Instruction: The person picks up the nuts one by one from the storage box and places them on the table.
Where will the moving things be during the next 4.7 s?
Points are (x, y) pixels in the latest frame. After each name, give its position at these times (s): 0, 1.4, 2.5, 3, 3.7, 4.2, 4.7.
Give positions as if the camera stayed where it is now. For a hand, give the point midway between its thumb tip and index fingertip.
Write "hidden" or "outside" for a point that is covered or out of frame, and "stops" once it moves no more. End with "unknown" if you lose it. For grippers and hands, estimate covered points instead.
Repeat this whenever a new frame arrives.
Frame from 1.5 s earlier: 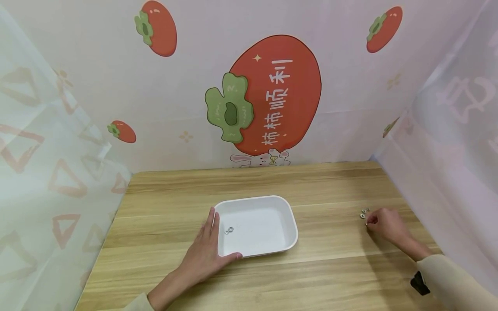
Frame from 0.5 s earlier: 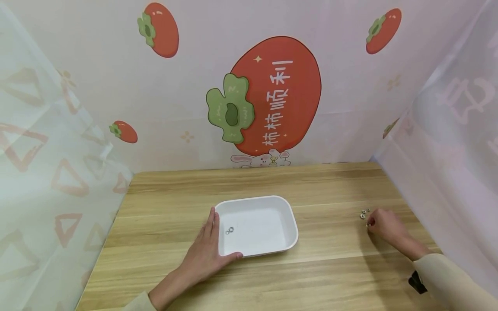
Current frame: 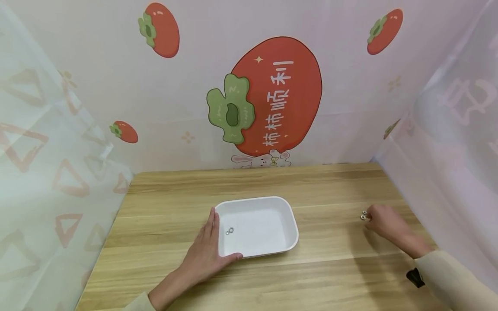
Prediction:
right hand: (371, 225) (295, 197) (246, 218) (238, 226) (231, 232) (231, 229) (235, 226)

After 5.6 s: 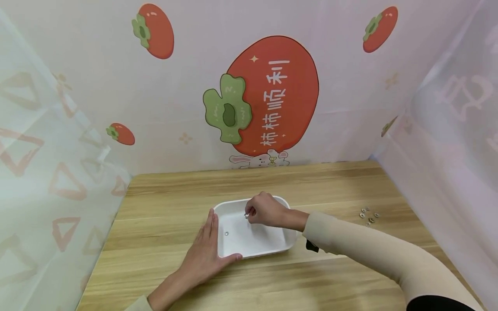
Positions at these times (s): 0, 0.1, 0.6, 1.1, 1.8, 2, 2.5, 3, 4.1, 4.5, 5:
larger silver hex nut: (247, 216) (248, 214) (255, 207) (262, 208) (270, 208) (273, 207) (290, 206) (302, 208) (331, 213) (341, 216) (350, 218)
right hand: (244, 219) (245, 217) (252, 211) (259, 212) (266, 212) (270, 211) (287, 209) (300, 211) (329, 217) (338, 220) (350, 221)

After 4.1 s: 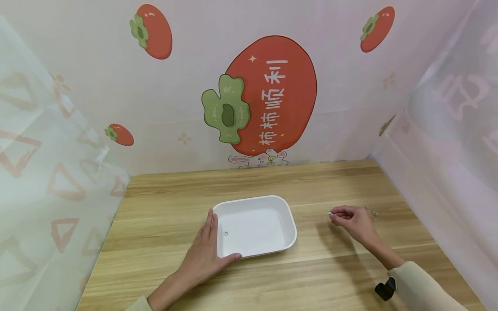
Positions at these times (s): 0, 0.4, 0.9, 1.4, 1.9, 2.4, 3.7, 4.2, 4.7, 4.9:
larger silver hex nut: (330, 213) (340, 215) (349, 217) (354, 219) (357, 221) (358, 222) stops
right hand: (328, 216) (336, 219) (348, 220) (354, 222) (358, 224) (358, 224) (355, 214) (342, 207) (330, 203) (323, 201)

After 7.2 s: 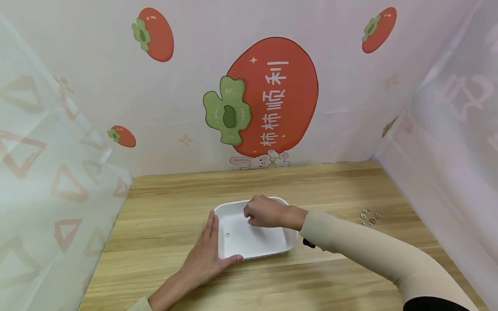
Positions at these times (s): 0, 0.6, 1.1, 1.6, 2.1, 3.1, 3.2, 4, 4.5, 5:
smaller silver hex nut: (226, 235) (226, 235) (226, 235) hidden hidden hidden hidden (244, 223) (248, 217) (255, 214)
right hand: (243, 223) (235, 234) (228, 235) (226, 236) (228, 235) (236, 233) (237, 233) (241, 226) (245, 221) (251, 217)

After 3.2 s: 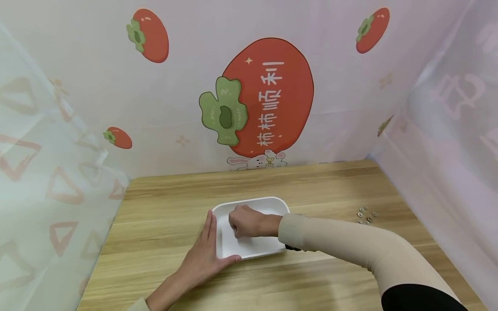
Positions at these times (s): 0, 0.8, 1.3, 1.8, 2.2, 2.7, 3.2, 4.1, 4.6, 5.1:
smaller silver hex nut: hidden (241, 223) (245, 217) (252, 214) (260, 213) (275, 213) (292, 211) (316, 208) (328, 209) (341, 209)
right hand: (234, 233) (239, 226) (242, 221) (248, 217) (257, 217) (272, 215) (289, 213) (315, 210) (327, 211) (338, 209)

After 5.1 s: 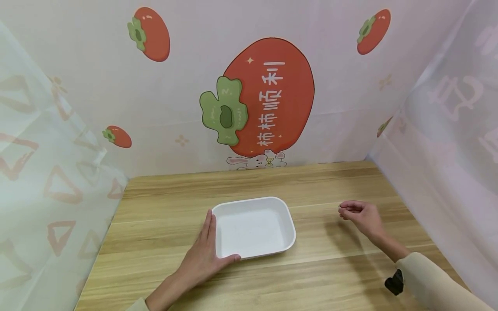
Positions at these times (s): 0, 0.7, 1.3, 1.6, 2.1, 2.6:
smaller silver hex nut: (340, 209) (350, 210) (349, 214) (347, 215) (346, 215) hidden
right hand: (338, 210) (348, 212) (348, 216) stops

